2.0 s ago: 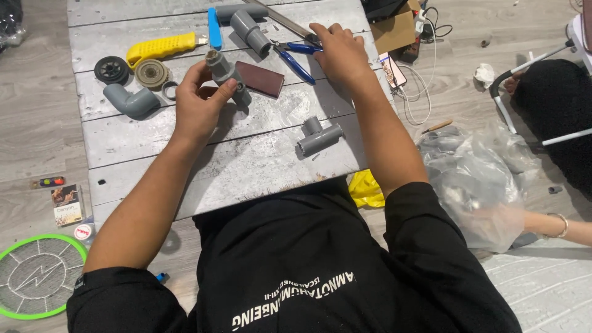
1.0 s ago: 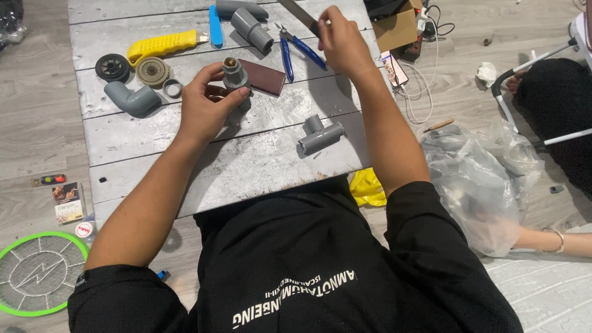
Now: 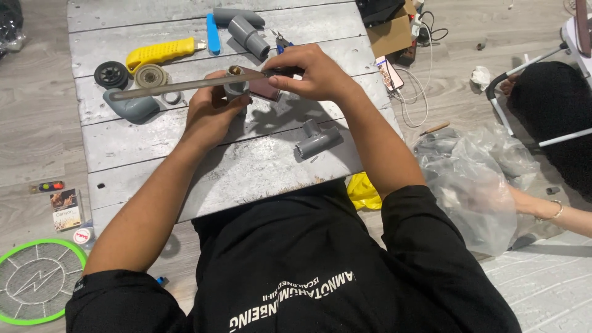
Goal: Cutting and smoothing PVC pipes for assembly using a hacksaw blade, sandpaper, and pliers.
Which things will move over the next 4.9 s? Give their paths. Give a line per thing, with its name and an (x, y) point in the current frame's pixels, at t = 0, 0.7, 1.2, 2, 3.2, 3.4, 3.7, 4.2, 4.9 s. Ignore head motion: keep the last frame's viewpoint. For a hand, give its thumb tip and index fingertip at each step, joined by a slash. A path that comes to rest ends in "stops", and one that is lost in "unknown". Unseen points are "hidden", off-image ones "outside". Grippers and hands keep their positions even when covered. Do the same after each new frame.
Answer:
gray PVC pipe assembly with brass tip: (236, 85) (212, 76) (213, 77) (216, 80) (212, 77) (210, 75) (211, 75) (212, 77) (209, 80)
long metal file with black handle: (205, 83) (209, 70) (213, 72) (217, 75) (209, 70) (210, 68) (210, 69) (213, 70) (203, 72)
left hand: (249, 97)/(236, 73) (219, 86)/(214, 77) (221, 84)/(217, 68) (223, 81)/(220, 69) (219, 80)/(219, 74) (216, 79)/(215, 75) (219, 80)/(218, 74) (220, 81)/(217, 80) (215, 72)/(216, 77)
right hand: (270, 81)/(263, 71) (274, 72)/(271, 67) (277, 73)/(275, 65) (280, 71)/(278, 64) (276, 77)/(273, 66) (277, 75)/(276, 67) (276, 75)/(280, 74) (276, 74)/(283, 73) (271, 80)/(276, 83)

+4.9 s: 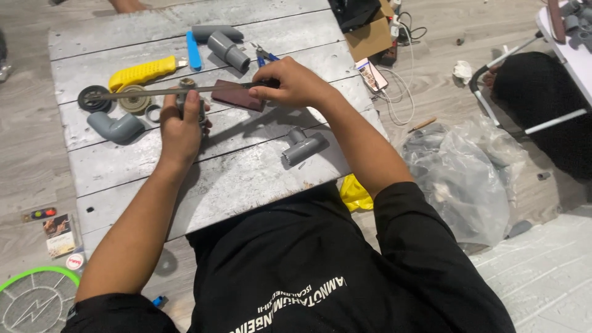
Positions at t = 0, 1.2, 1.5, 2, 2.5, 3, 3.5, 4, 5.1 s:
gray PVC pipe assembly with brass tip: (189, 97) (185, 101) (187, 99) (188, 99) (184, 99) (189, 101) (184, 99) (182, 99) (208, 109)
long metal file with black handle: (181, 91) (177, 85) (185, 84) (179, 87) (179, 86) (177, 93) (185, 88) (182, 86) (194, 94)
left hand: (193, 90)/(196, 94) (178, 82)/(191, 97) (190, 85)/(194, 96) (211, 102)/(195, 100) (207, 100)/(191, 95) (215, 106)/(198, 99) (208, 102)/(192, 96) (205, 101)/(190, 97) (230, 114)/(211, 102)

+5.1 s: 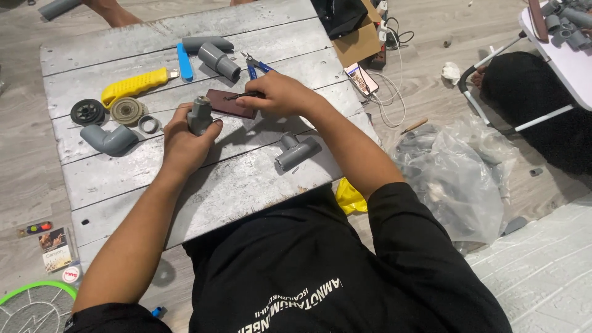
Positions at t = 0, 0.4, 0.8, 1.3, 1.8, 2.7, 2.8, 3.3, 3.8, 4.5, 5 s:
gray PVC pipe assembly with brass tip: (200, 116) (163, 104) (170, 105) (180, 109) (166, 105) (185, 110) (172, 106) (180, 109) (173, 109) (183, 111) (196, 115)
long metal file with black handle: (185, 102) (181, 88) (179, 91) (175, 98) (180, 91) (174, 102) (175, 94) (175, 98) (193, 94) (167, 105) (159, 115)
left hand: (221, 121)/(203, 109) (187, 103)/(173, 99) (192, 105)/(180, 102) (203, 110)/(188, 106) (189, 103)/(173, 103) (208, 113)/(195, 111) (196, 106)/(180, 106) (204, 112)/(188, 102) (197, 110)/(179, 100) (205, 118)/(192, 104) (218, 123)/(207, 107)
right hand: (238, 100)/(250, 103) (246, 88)/(256, 93) (246, 90)/(255, 98) (242, 99)/(250, 103) (249, 94)/(254, 96) (241, 102)/(247, 104) (246, 98)/(254, 99) (243, 99)/(251, 101) (236, 94)/(251, 99) (235, 102)/(248, 106) (235, 105)/(247, 108)

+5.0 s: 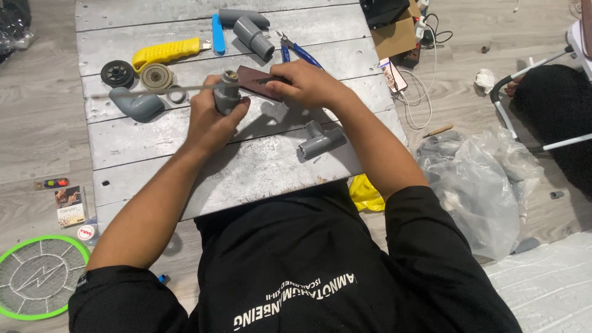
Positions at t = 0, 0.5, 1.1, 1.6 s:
gray PVC pipe assembly with brass tip: (227, 93) (221, 92) (202, 82) (200, 80)
long metal file with black handle: (190, 88) (186, 85) (207, 73) (209, 69)
left hand: (248, 103)/(238, 85) (242, 102)/(229, 80) (228, 88)/(209, 76) (225, 82)/(209, 85)
right hand: (267, 86)/(277, 91) (266, 86)/(280, 92) (275, 74)/(290, 78) (279, 73)/(299, 74)

